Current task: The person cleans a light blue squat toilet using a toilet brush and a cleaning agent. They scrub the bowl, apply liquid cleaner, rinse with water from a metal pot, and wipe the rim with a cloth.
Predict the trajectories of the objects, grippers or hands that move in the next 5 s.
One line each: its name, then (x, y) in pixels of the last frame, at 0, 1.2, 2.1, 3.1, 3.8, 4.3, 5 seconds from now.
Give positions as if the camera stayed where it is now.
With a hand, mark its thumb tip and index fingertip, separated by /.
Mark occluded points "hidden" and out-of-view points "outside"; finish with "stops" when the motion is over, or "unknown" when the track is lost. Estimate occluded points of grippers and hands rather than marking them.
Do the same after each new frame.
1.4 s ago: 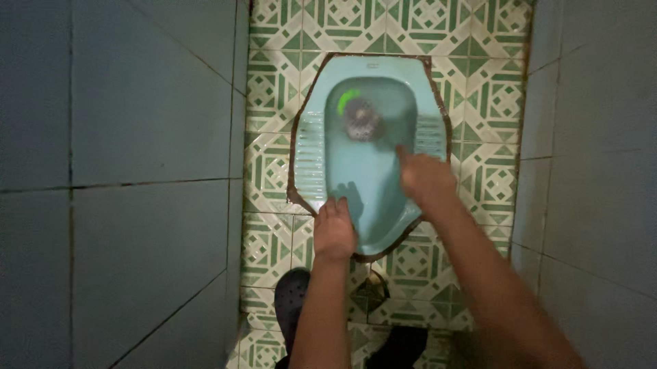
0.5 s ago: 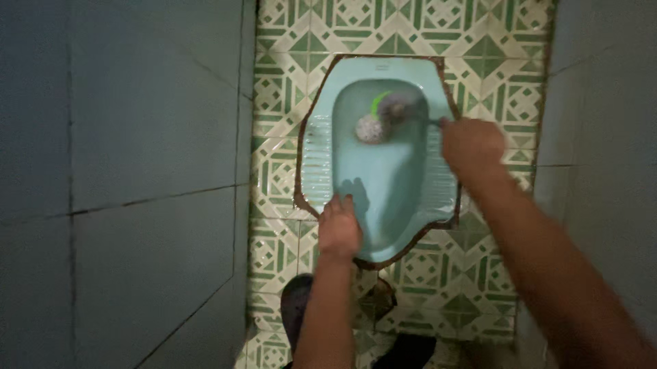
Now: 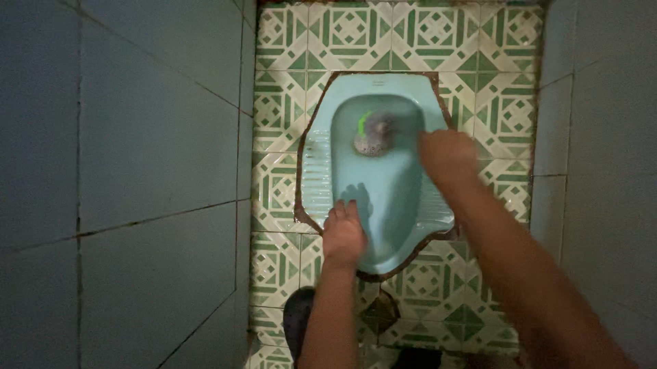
green and grey toilet brush: (394, 131) (360, 165) (366, 193) (358, 232) (356, 204) (355, 205) (368, 187)
left hand: (353, 227)/(349, 200) (345, 228)/(341, 206) (335, 228)/(332, 210) (298, 297)/(290, 266) (299, 300)/(284, 262) (307, 305)/(288, 264) (333, 313)/(314, 274)
right hand: (426, 140)/(436, 151) (371, 207)/(374, 203) (399, 265)/(393, 231) (401, 307)/(392, 272) (378, 284)/(383, 245) (377, 281)/(378, 243) (392, 259)/(393, 226)

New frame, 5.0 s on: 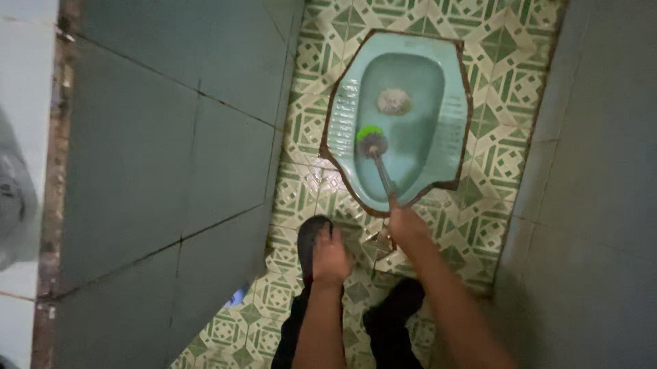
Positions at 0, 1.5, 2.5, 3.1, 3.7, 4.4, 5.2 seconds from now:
green and grey toilet brush: (380, 164) (421, 195) (433, 170) (400, 205) (351, 235) (338, 226) (317, 213)
blue cleaner bottle with orange label: (239, 295) (239, 295) (239, 295) (239, 295) (239, 295) (239, 295) (191, 293)
left hand: (346, 252)/(333, 225) (365, 252)/(354, 228) (366, 250)/(358, 228) (371, 250)/(364, 234) (270, 333)/(265, 319) (215, 343)/(200, 328) (208, 294)/(178, 289)
right hand: (393, 217)/(395, 194) (456, 242)/(454, 214) (455, 201)/(452, 193) (424, 253)/(428, 249) (359, 293)/(356, 298) (353, 280)/(350, 275) (330, 250)/(327, 251)

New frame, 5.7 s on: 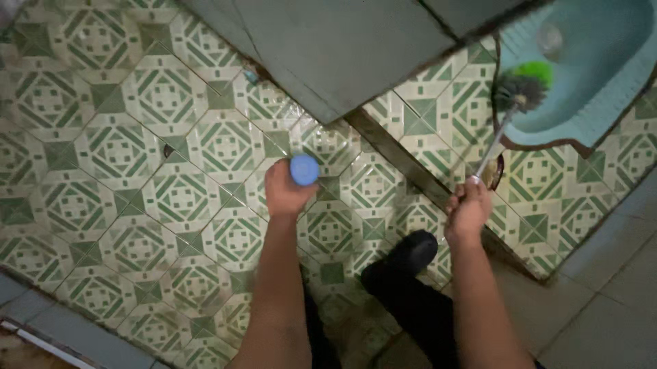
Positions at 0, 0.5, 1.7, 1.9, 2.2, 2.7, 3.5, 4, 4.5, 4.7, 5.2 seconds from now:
green and grey toilet brush: (506, 121) (519, 122) (644, 171) (651, 171) (651, 171) (637, 161) (628, 166) (613, 164) (608, 135) (603, 136) (609, 150)
blue cleaner bottle with orange label: (303, 171) (351, 186) (473, 230) (482, 223) (482, 218) (480, 223) (448, 232) (446, 213) (484, 162) (500, 156) (539, 154)
left hand: (316, 181)/(295, 158) (377, 196)/(350, 170) (586, 209)/(557, 174) (602, 208)/(569, 174) (593, 204)/(555, 172) (585, 202)/(548, 179) (543, 209)/(500, 184) (547, 184)/(502, 160) (602, 134)/(558, 101) (627, 127)/(578, 95) outside/(631, 91)
right hand: (474, 179)/(469, 179) (475, 183)/(470, 182) (611, 229)/(601, 227) (619, 229)/(607, 228) (618, 227)/(608, 232) (616, 214)/(604, 211) (609, 217)/(596, 220) (601, 218)/(585, 214) (600, 190)/(585, 189) (592, 189)/(579, 189) (603, 201)/(587, 197)

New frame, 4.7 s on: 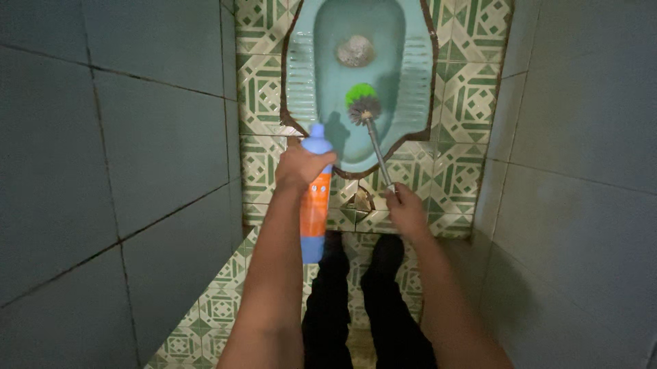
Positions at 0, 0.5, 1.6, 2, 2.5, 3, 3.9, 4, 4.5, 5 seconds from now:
green and grey toilet brush: (374, 136) (389, 143) (408, 141) (401, 145) (395, 147) (368, 185) (271, 303) (261, 303) (259, 294) (261, 285)
blue cleaner bottle with orange label: (315, 196) (345, 175) (341, 254) (324, 242) (328, 221) (301, 272) (259, 307) (252, 303) (249, 276) (280, 270)
left hand: (335, 157)/(298, 144) (371, 139)/(330, 117) (359, 227)/(329, 206) (336, 208)/(303, 195) (337, 199)/(306, 175) (304, 288)/(278, 262) (236, 344)/(208, 333) (233, 337)/(206, 329) (235, 303)/(211, 300) (260, 305)/(221, 303)
right hand: (388, 192)/(388, 190) (402, 197)/(402, 192) (417, 200)/(412, 201) (414, 200)/(412, 205) (411, 206)/(413, 207) (387, 245)/(392, 236) (290, 368)/(292, 357) (283, 367)/(285, 357) (276, 344)/(280, 339) (277, 337)/(281, 334)

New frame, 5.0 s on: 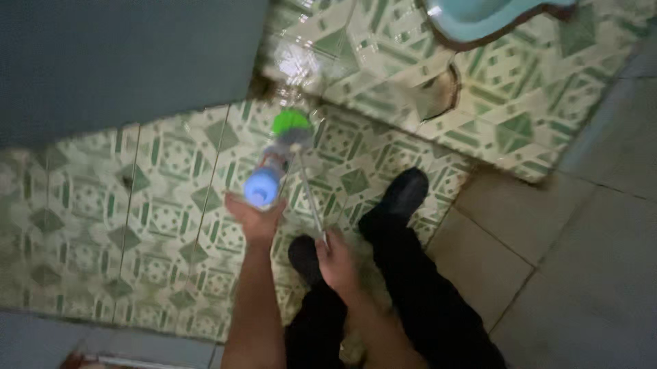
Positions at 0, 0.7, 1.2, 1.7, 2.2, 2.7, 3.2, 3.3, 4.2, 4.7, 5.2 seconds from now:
green and grey toilet brush: (303, 170) (518, 103) outside outside (549, 2) (554, 0) outside outside outside outside outside
left hand: (284, 202)/(229, 191) (376, 293)/(346, 267) (507, 96)/(484, 57) (453, 122)/(426, 92) (496, 8)/outside outside (513, 18)/outside (507, 13)/outside (489, 17)/outside (486, 21)/outside (487, 24)/outside
right hand: (319, 239)/(321, 238) (551, 203)/(550, 188) (653, 58)/outside (607, 53)/(614, 18) (551, 71)/(577, 28) (542, 94)/(564, 51) (550, 66)/outside (551, 64)/(585, 10) (569, 77)/(599, 9) (600, 46)/outside (589, 29)/outside

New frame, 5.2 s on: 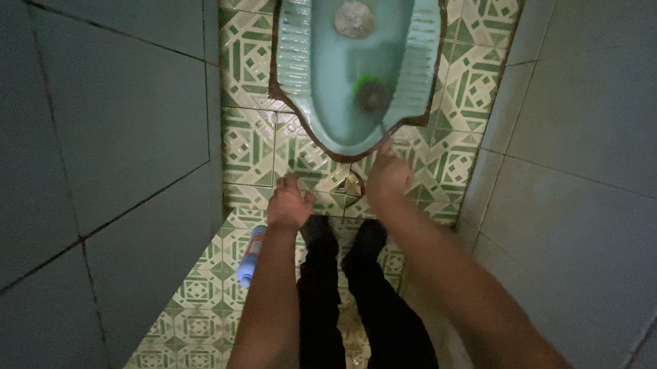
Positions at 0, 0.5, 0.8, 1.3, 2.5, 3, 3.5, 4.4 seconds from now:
green and grey toilet brush: (379, 116) (359, 139) (370, 127) (379, 114) (379, 99) (357, 114) (384, 67) (346, 68)
left hand: (309, 194)/(296, 175) (309, 192)/(294, 173) (308, 194)/(294, 174) (306, 192)/(293, 175) (309, 184)/(296, 165) stops
right hand: (386, 179)/(394, 136) (355, 199)/(368, 165) (374, 188)/(382, 152) (398, 172)/(399, 143) (411, 156)/(412, 141) (393, 170)/(390, 145) (408, 120)/(409, 99) (361, 124)/(364, 102)

